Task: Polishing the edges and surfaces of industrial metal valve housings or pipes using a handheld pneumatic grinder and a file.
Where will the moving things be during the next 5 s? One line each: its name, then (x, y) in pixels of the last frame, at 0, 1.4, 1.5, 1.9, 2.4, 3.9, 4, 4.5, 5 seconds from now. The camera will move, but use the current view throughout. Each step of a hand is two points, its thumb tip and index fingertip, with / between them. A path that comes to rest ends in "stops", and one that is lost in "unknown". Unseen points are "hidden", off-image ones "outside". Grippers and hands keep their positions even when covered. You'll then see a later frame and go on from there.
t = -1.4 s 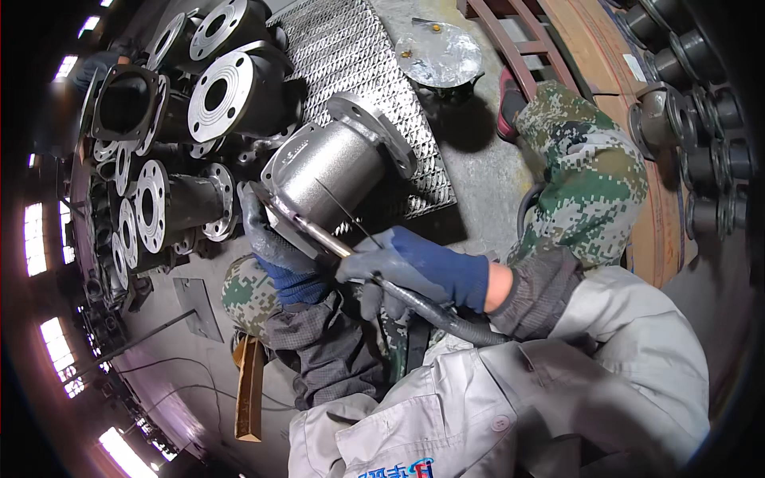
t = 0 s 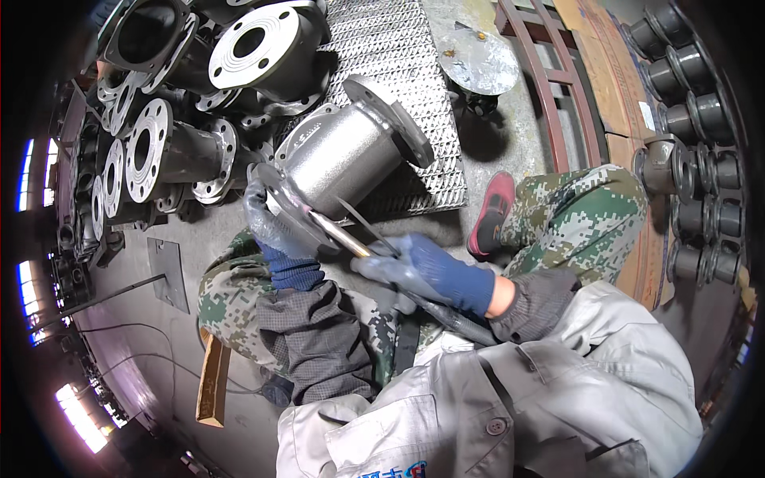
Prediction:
silver flanged valve housing: (341, 161) (324, 156) (326, 157) (324, 156) (324, 156) (321, 156) (320, 157) (340, 166) (335, 174)
pneumatic grinder with black hose: (361, 250) (336, 227) (342, 230) (340, 227) (370, 231) (467, 234) (473, 207) stops
thin flat metal file: (362, 222) (334, 196) (346, 206) (343, 208) (375, 209) (464, 148) (477, 186) (483, 91) (481, 101)
left hand: (247, 185)/(265, 169) (261, 219)/(279, 201) (299, 240)/(283, 214) (319, 258)/(353, 254) (352, 256)/(372, 219) (218, 203)/(248, 188) (230, 171)/(265, 162) (253, 176)/(292, 158) (251, 182)/(275, 173)
right hand: (361, 264)/(367, 274) (340, 245)/(351, 256) (344, 244)/(359, 260) (340, 245)/(341, 258) (395, 287)/(382, 290) (477, 170)/(460, 198) (477, 207)/(462, 213) (498, 122)/(488, 117) (498, 129)/(493, 107)

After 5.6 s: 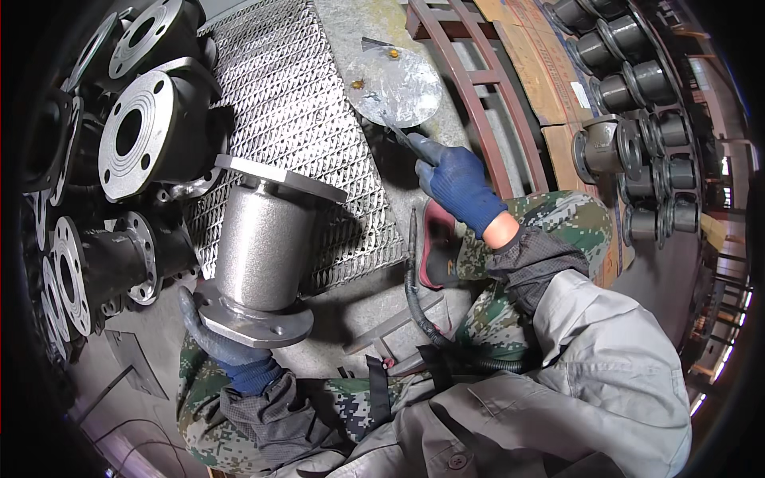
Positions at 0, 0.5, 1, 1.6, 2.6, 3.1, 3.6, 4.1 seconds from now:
silver flanged valve housing: (265, 249) (267, 245) (276, 229) (285, 225) (282, 229) stops
thin flat metal file: (400, 135) (389, 134) (288, 310) (263, 311) (286, 311) (287, 320) (281, 321) (272, 309)
left hand: (183, 293)/(204, 275) (184, 289)/(205, 266) (180, 289)/(216, 240) (193, 287)/(209, 252) (189, 292)/(203, 259) (188, 291)/(211, 255) (188, 289)/(209, 249) (198, 292)/(218, 271)
right hand: (421, 165)/(413, 140) (403, 158)/(392, 140) (356, 343)/(317, 312) (319, 345)/(285, 311) (319, 325)/(303, 316) (324, 348)/(303, 319) (305, 345)/(297, 319) (335, 345)/(295, 310)

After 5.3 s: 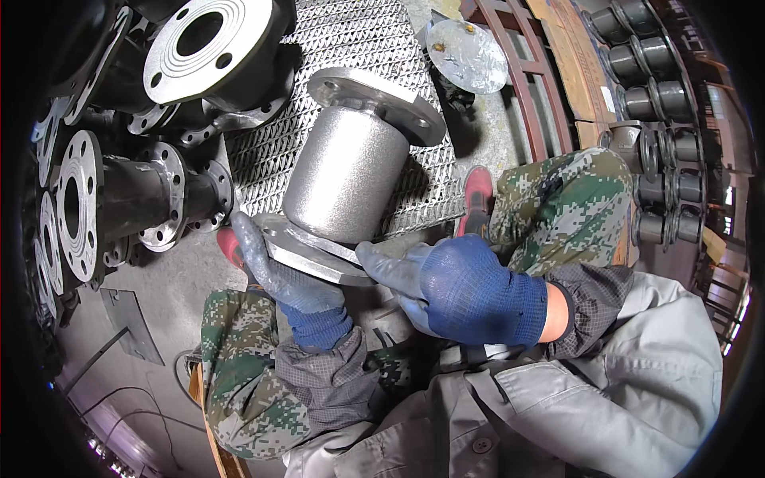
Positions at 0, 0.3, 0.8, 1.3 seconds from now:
thin flat metal file: (335, 249) (336, 248) (344, 251) (356, 252)
left hand: (238, 223)/(274, 212) (232, 226)/(273, 200) (232, 227)/(272, 189) (228, 232)/(280, 198)
right hand: (399, 292)/(369, 249) (411, 282)/(378, 239) (417, 282)/(386, 247) (423, 290)/(391, 260)

